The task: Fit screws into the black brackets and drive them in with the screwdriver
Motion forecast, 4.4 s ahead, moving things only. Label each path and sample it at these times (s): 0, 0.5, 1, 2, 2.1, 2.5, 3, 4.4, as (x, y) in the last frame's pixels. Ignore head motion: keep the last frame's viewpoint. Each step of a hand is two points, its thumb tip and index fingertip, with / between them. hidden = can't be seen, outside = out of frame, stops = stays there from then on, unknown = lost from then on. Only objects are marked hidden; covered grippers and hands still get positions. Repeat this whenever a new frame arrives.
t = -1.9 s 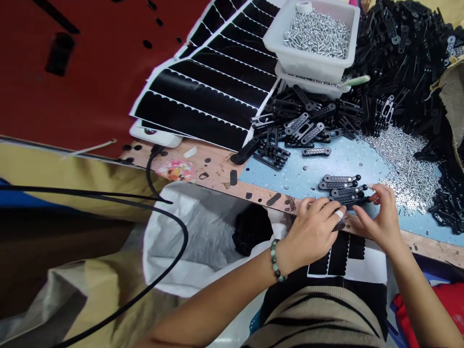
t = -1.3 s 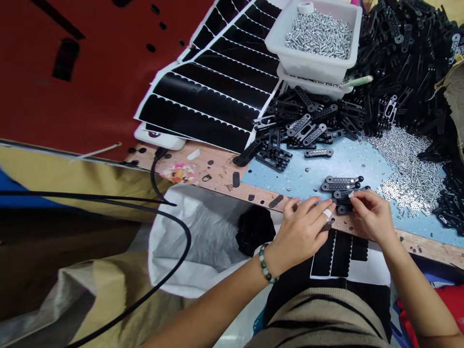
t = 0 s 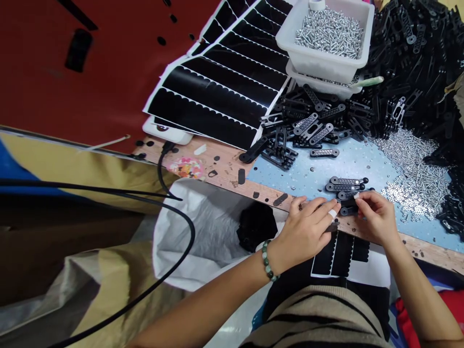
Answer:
black hinged bracket: (349, 211) (353, 215) (378, 217) stops
left hand: (328, 227)/(341, 210) (332, 221)/(344, 207) (324, 206)/(337, 181) (343, 221)/(348, 200) (340, 222)/(346, 203) (330, 209)/(330, 186) (329, 209)/(336, 193) unknown
right hand: (357, 199)/(354, 201) (351, 198)/(358, 188) (360, 209)/(355, 207) (359, 190)/(362, 185) (357, 194)/(362, 180) (351, 195)/(351, 189) (345, 185)/(341, 188) (373, 264)/(371, 263)

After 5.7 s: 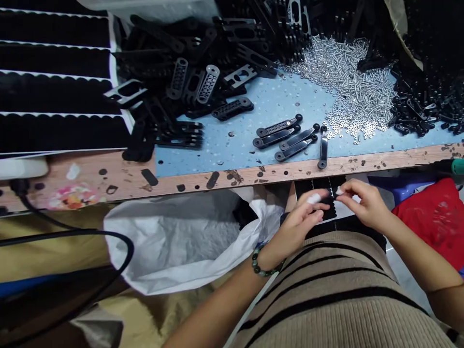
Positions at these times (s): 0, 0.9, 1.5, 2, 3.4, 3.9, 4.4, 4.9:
black sticker strip: (335, 196) (320, 144) (259, 132) (260, 134) hidden hidden hidden hidden
black hinged bracket: (279, 126) (279, 126) (269, 136) (270, 136) (290, 127) (218, 170) hidden hidden
black hinged bracket: (276, 136) (276, 136) (276, 136) (276, 136) (290, 136) (227, 180) hidden hidden
black hinged bracket: (299, 137) (299, 137) (299, 137) (299, 137) (296, 146) (239, 190) hidden hidden
black hinged bracket: (296, 149) (296, 149) (296, 149) (296, 149) (296, 155) (245, 196) hidden hidden
black hinged bracket: (323, 148) (323, 148) (323, 148) (323, 148) (292, 161) (242, 194) hidden hidden
black hinged bracket: (233, 108) (233, 108) (233, 108) (233, 108) (233, 108) (233, 108) (240, 118) (271, 131)
left hand: (319, 210)/(326, 193) (323, 234)/(327, 231) (248, 159)/(260, 141) (245, 163)/(259, 142) (292, 160)/(280, 126) (240, 204)/(195, 173) (194, 182)/(185, 156) (273, 117)/(277, 120)
right hand: (340, 198)/(341, 196) (327, 142)/(330, 139) (265, 126)/(268, 125) (265, 125)/(267, 124) (292, 154)/(277, 133) (304, 133)/(295, 115) (243, 128)/(231, 118) unknown

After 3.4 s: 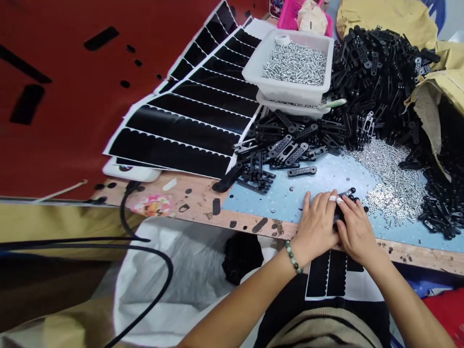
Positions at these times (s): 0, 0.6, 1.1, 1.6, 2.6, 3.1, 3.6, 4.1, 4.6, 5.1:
black hinged bracket: (343, 195) (283, 219) hidden hidden hidden hidden hidden hidden hidden hidden
black hinged bracket: (341, 203) (286, 230) hidden hidden hidden hidden hidden hidden hidden hidden
black hinged bracket: (341, 211) (287, 240) hidden hidden hidden hidden hidden hidden hidden hidden
black hinged bracket: (339, 218) (289, 249) hidden hidden hidden hidden hidden hidden hidden hidden
black hinged bracket: (339, 227) (297, 251) hidden hidden hidden hidden hidden hidden hidden hidden
black hinged bracket: (302, 171) (302, 171) (312, 180) (333, 199) (366, 210) (368, 205) (369, 215) (365, 219) (361, 218) (353, 213)
left hand: (338, 225)/(340, 195) (289, 259)/(274, 221) (277, 233)/(274, 206) (346, 195)/(341, 192) (369, 213)/(361, 217) (369, 208)/(371, 207) (363, 215)/(365, 213) (361, 218)/(366, 216) (355, 214)/(358, 215) (282, 180)/(263, 149)
right hand: (342, 222)/(338, 203) (361, 210)/(359, 197) (315, 191)/(310, 181) unknown

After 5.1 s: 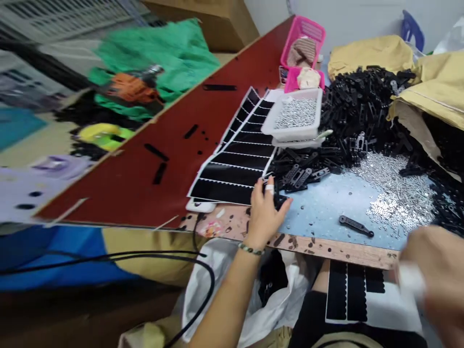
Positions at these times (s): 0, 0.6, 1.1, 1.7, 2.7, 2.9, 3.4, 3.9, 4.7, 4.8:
black hinged bracket: hidden hidden (371, 189) (372, 182) (353, 180) (366, 190) (365, 192) (357, 206) stops
black hinged bracket: hidden hidden hidden hidden hidden hidden hidden (354, 178) (368, 181) (368, 181)
left hand: (292, 200)/(276, 178) (325, 189)/(313, 167) (372, 197)/(365, 201) (366, 187)/(372, 188) (353, 186)/(355, 186) (363, 190)/(364, 191) (362, 193)/(362, 199) (352, 185)/(353, 181) (370, 187)/(366, 188) (371, 188)/(365, 188)

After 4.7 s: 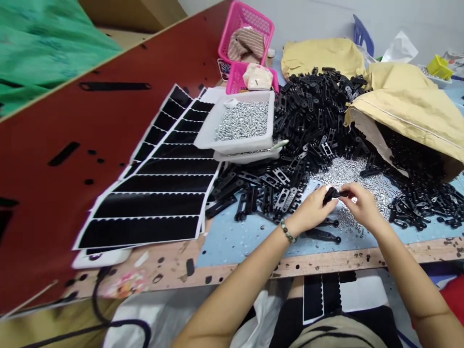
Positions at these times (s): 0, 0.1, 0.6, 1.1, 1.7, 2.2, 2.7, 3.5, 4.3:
black hinged bracket: (333, 194) (332, 195) (322, 193) (328, 213) (324, 221) stops
black hinged bracket: hidden hidden hidden hidden (319, 193) (324, 189) (331, 191) (332, 192) (323, 216)
left hand: (336, 199)/(332, 199) (336, 200)/(331, 200) (324, 196)/(324, 198) (329, 210)/(331, 215) (319, 199)/(323, 189) (330, 192)/(329, 194) (336, 195)/(331, 196) (327, 193)/(328, 195) (322, 215)/(326, 211)
right hand: (343, 196)/(338, 193) (339, 198)/(336, 197) (336, 212)/(335, 210) (338, 217)/(334, 216) (337, 195)/(330, 187) (393, 179)/(390, 182) (337, 190)/(334, 191) (338, 195)/(335, 191) (326, 170)/(329, 159)

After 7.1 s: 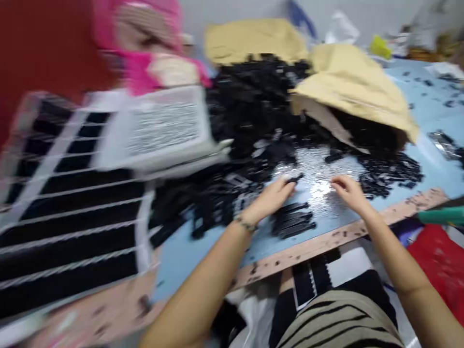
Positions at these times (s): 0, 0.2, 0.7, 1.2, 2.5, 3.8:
black hinged bracket: (293, 180) (277, 191) (282, 189) (294, 198) hidden hidden
left hand: (303, 184)/(301, 181) (278, 193)/(281, 194) (281, 192)/(287, 189) (294, 197)/(298, 198) (315, 167)/(318, 168) (305, 183)/(306, 178)
right hand: (326, 186)/(323, 185) (312, 199)/(308, 199) (299, 196)/(301, 197) (302, 200)/(299, 200) (325, 174)/(320, 173) (329, 177)/(329, 173)

